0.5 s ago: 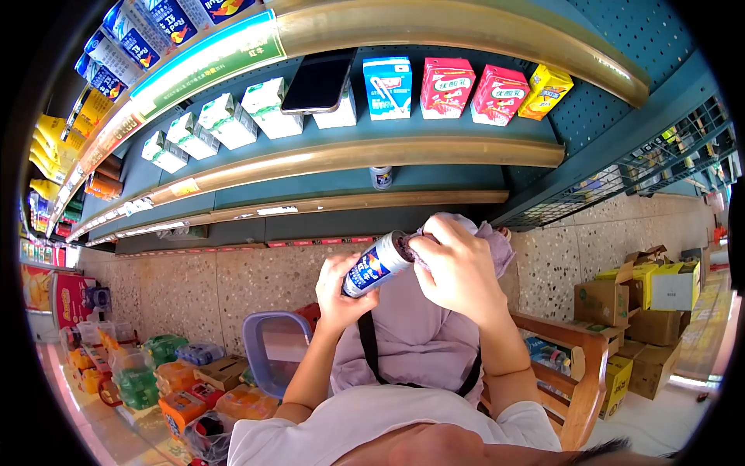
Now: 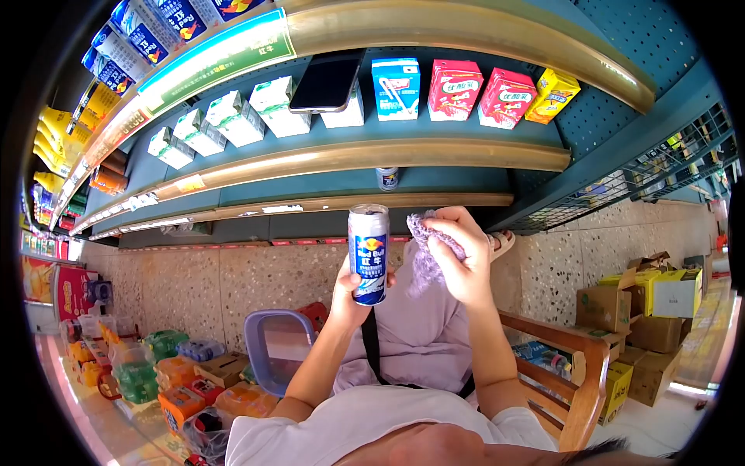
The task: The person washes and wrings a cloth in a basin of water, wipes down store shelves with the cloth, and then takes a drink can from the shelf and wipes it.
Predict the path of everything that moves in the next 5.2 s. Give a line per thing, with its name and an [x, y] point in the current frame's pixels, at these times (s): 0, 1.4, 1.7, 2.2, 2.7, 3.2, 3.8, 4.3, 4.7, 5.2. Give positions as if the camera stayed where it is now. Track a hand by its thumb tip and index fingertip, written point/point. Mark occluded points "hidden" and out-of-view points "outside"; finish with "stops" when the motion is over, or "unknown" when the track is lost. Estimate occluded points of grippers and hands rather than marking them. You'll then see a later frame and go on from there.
blue and silver Red Bull can: [369, 254] [361, 234] [361, 238] [371, 257] [371, 258] [361, 241] [362, 242] [372, 256] [378, 263] [371, 255]
purple cleaning cloth: [428, 249] [383, 280] [386, 281] [398, 241] [396, 231] [381, 269] [387, 284] [398, 249] [401, 224] [391, 241]
left hand: [356, 277]/[377, 249] [340, 250]/[378, 238] [336, 251]/[378, 240] [352, 270]/[378, 244] [354, 271]/[378, 246] [338, 253]/[369, 237] [340, 251]/[376, 237] [354, 265]/[378, 240] [364, 275]/[378, 242] [352, 263]/[375, 239]
right hand: [427, 244]/[423, 228] [391, 298]/[370, 286] [394, 297]/[374, 284] [398, 262]/[383, 242] [398, 254]/[383, 231] [387, 289]/[372, 273] [393, 301]/[378, 287] [399, 272]/[387, 253] [407, 249]/[394, 223] [394, 266]/[381, 241]

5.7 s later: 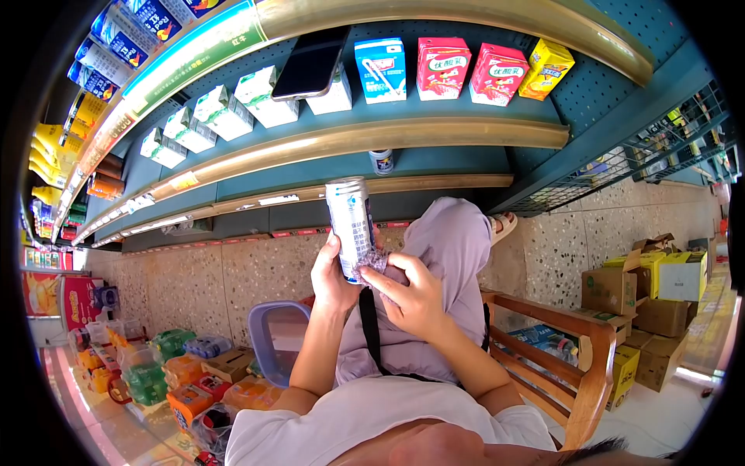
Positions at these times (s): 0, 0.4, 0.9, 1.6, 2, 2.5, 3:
blue and silver Red Bull can: [352, 228] [351, 229] [359, 235] [367, 249] [355, 239] [350, 227] [347, 227]
purple cleaning cloth: [376, 263] [378, 276] [385, 258] [388, 210] [375, 224] [374, 262] [379, 273]
left hand: [329, 238]/[359, 218] [333, 237]/[359, 218] [342, 245]/[367, 221] [353, 260]/[367, 224] [337, 246]/[358, 218] [328, 233]/[357, 214] [328, 233]/[359, 216]
right hand: [382, 286]/[364, 270] [387, 295]/[368, 280] [391, 278]/[374, 263] [394, 240]/[378, 212] [380, 250]/[362, 228] [382, 283]/[363, 267] [389, 292]/[370, 278]

